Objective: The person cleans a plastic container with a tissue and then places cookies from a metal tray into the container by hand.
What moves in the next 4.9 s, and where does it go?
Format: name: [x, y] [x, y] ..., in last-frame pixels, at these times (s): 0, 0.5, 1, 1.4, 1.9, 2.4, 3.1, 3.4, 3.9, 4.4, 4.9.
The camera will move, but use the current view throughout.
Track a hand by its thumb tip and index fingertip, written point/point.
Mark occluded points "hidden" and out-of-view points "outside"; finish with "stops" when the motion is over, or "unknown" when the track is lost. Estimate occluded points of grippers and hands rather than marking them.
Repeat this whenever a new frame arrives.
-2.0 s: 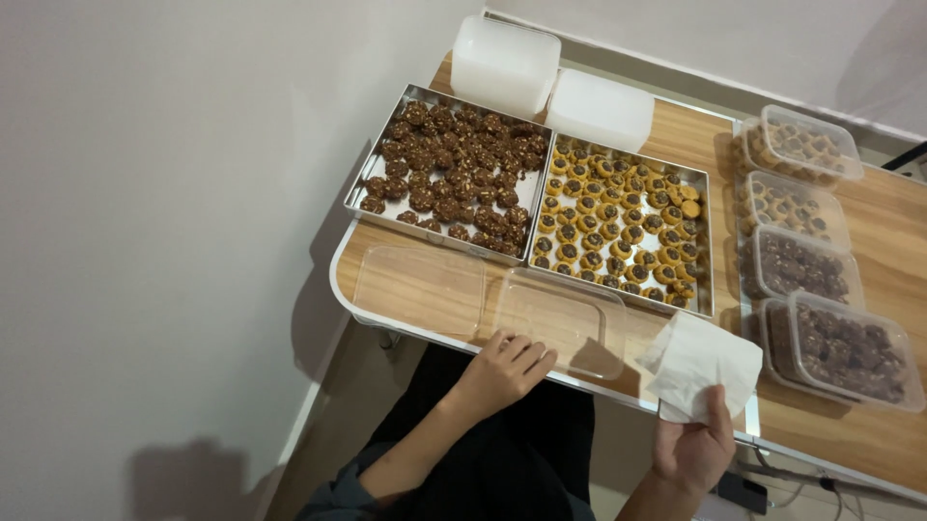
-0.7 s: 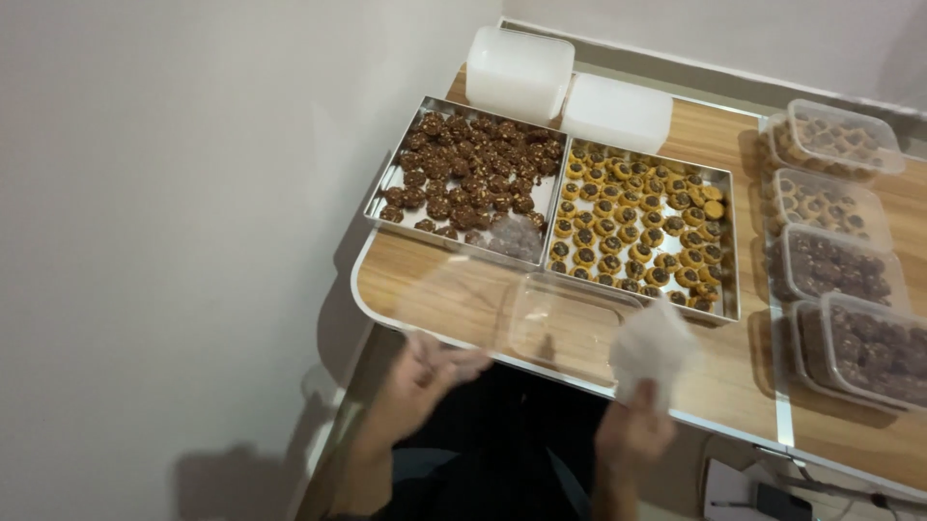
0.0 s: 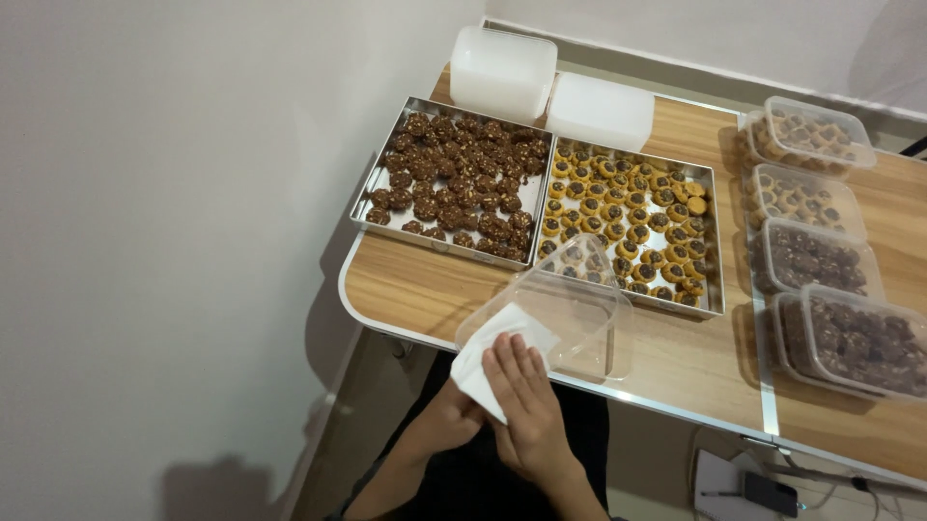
white paper tissue: [500, 355] [470, 372] [477, 360] [504, 345] [662, 327] [669, 298] [573, 325] [568, 337] [535, 328] [542, 317] [572, 316]
clear plastic lid: hidden hidden hidden [550, 332] [551, 336] [576, 310] [551, 277] [553, 277] [483, 292] [468, 299] [534, 345]
right hand: [497, 403]/[490, 357] [470, 417]/[461, 370] [496, 384]/[485, 336] [523, 363]/[524, 321] [686, 360]/[718, 337] [659, 315]/[690, 292] [608, 343]/[584, 316] [589, 347]/[578, 332] [519, 365]/[513, 344] [538, 362]/[528, 332] [558, 355]/[574, 321]

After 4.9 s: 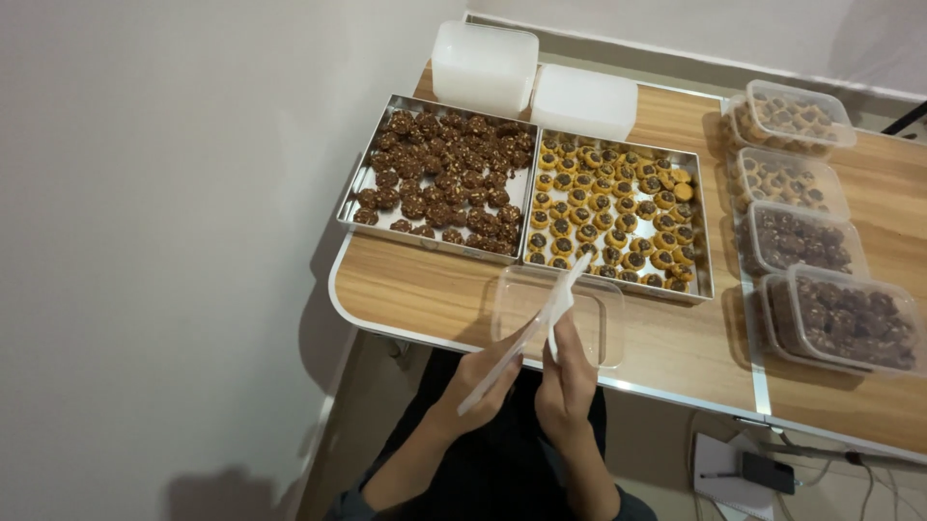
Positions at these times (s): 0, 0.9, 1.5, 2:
white paper tissue: [559, 307] [476, 351] [499, 372] [702, 397]
clear plastic lid: [523, 337] [502, 326] [441, 321] [363, 302]
left hand: [518, 361]/[529, 326] [464, 313]/[520, 310] [469, 368]/[401, 285] [386, 333]/[354, 293]
right hand: [547, 346]/[562, 311] [497, 399]/[462, 368] [517, 410]/[486, 387] [744, 421]/[768, 415]

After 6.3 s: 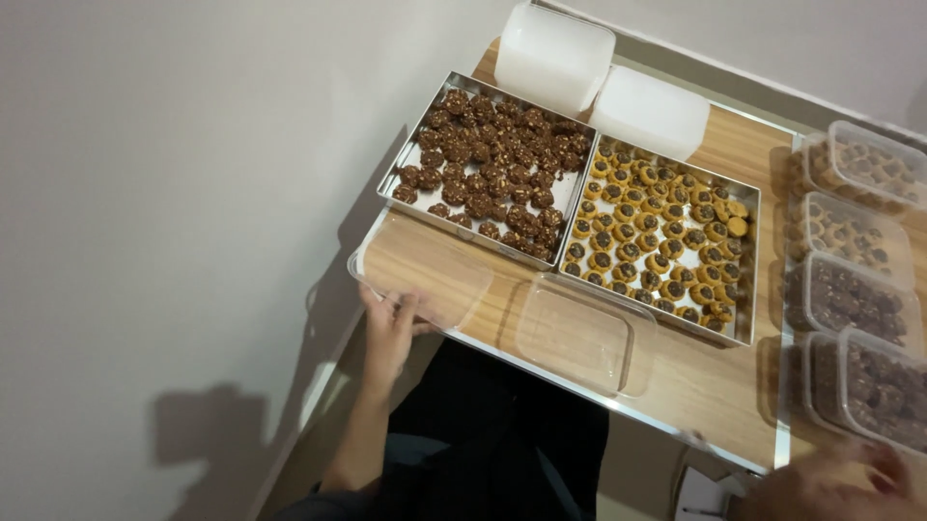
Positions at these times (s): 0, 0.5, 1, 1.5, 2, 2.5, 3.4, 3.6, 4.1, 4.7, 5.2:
chocolate nut cookie: [485, 111] [485, 111] [485, 111] [485, 111] [485, 111] [485, 111] [482, 108] [480, 108] [476, 105] [507, 108] [606, 272]
left hand: [412, 292]/[368, 274] [412, 303]/[353, 280] [409, 308]/[357, 273] [395, 288]/[395, 274] [421, 263]/[420, 256] [421, 256]/[422, 252] [427, 242]/[427, 239] [429, 244]/[433, 239] [432, 242]/[433, 238] [473, 277]/[477, 274] [521, 379]/[528, 331]
right hand: [895, 457]/[883, 461] [547, 270]/[550, 248] [526, 250]/[529, 232] [571, 182]/[574, 171] [562, 174]/[554, 173] [562, 177]/[556, 178] [487, 120]/[480, 102] [488, 117]/[477, 104] [493, 121]/[468, 100] [502, 117]/[506, 95] [583, 286]/[605, 276]

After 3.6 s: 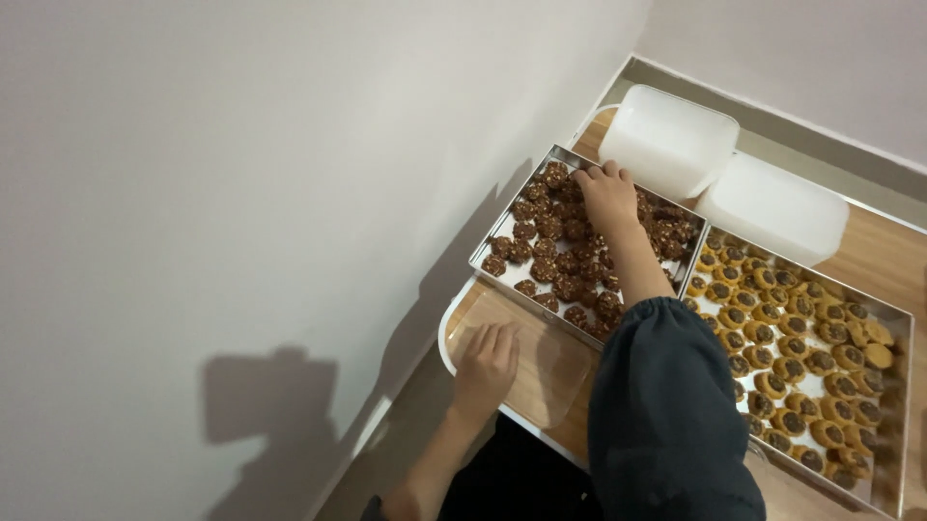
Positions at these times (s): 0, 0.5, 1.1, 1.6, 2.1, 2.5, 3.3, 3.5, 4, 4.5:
chocolate nut cookie: [579, 181] [576, 179] [615, 196] [717, 401] [631, 421] [615, 409] [610, 409] [609, 405] [611, 401] [609, 398]
left hand: [519, 336]/[524, 331] [522, 334]/[523, 328] [563, 385]/[568, 382] [603, 508]/[616, 451] [589, 488]/[585, 438] [599, 478]/[587, 442] stops
right hand: [589, 194]/[579, 179] [593, 198]/[570, 176] [611, 208]/[621, 188] [690, 416]/[722, 414] [628, 438]/[646, 433] [616, 432]/[626, 415] [612, 434]/[628, 408] [609, 427]/[624, 407] [614, 420]/[625, 410] [612, 416]/[624, 409]

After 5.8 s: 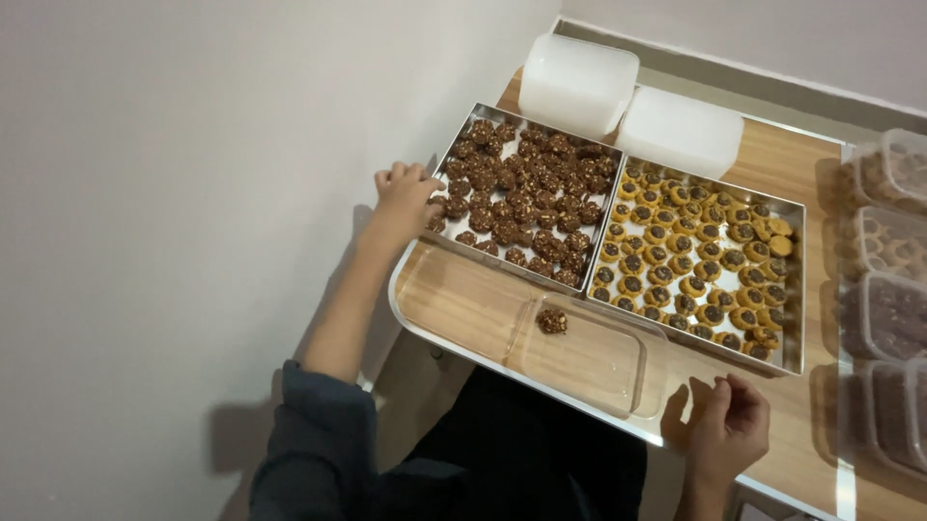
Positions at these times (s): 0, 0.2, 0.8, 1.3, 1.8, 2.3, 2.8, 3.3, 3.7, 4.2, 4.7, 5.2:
chocolate nut cookie: [455, 208] [456, 208] [457, 207] [457, 194] [576, 321] [579, 335] [581, 335] [581, 332] stops
left hand: [443, 210]/[447, 191] [460, 221]/[451, 199] [469, 223]/[450, 201] [468, 211]/[457, 189] [581, 345]/[588, 312] [581, 357]/[587, 326] [573, 349]/[590, 322] [578, 347]/[575, 318] [577, 344]/[572, 318] [576, 343]/[576, 315] [586, 345]/[581, 308] [415, 211]/[416, 200]

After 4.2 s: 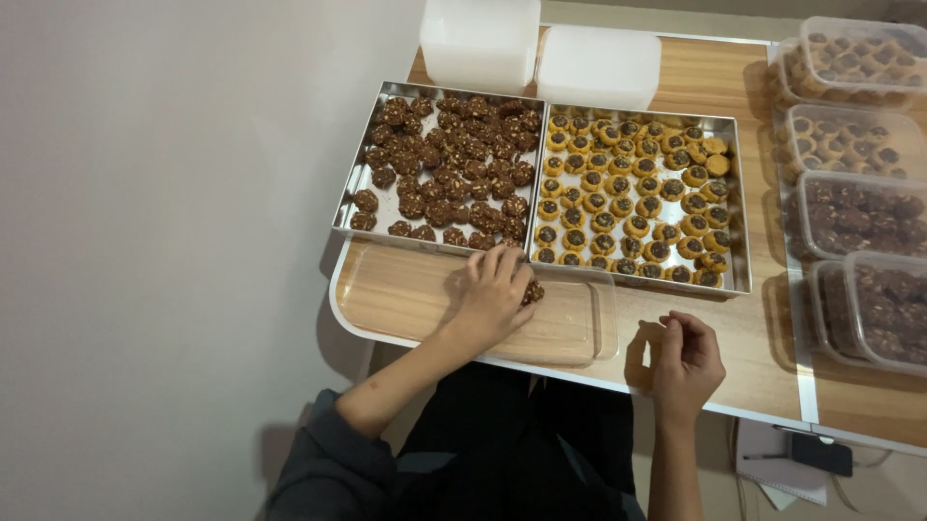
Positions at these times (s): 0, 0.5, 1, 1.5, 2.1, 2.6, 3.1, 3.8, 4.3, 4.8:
chocolate nut cookie: [407, 164] [407, 164] [407, 164] [418, 154] [432, 152] [430, 138] [548, 287] [558, 293] stops
left hand: [531, 307]/[524, 280] [539, 308]/[526, 272] [331, 211]/[329, 199] [425, 168]/[414, 152] [439, 169]/[418, 165] [448, 148]/[427, 124] [552, 300]/[544, 269] [552, 308]/[551, 280] stops

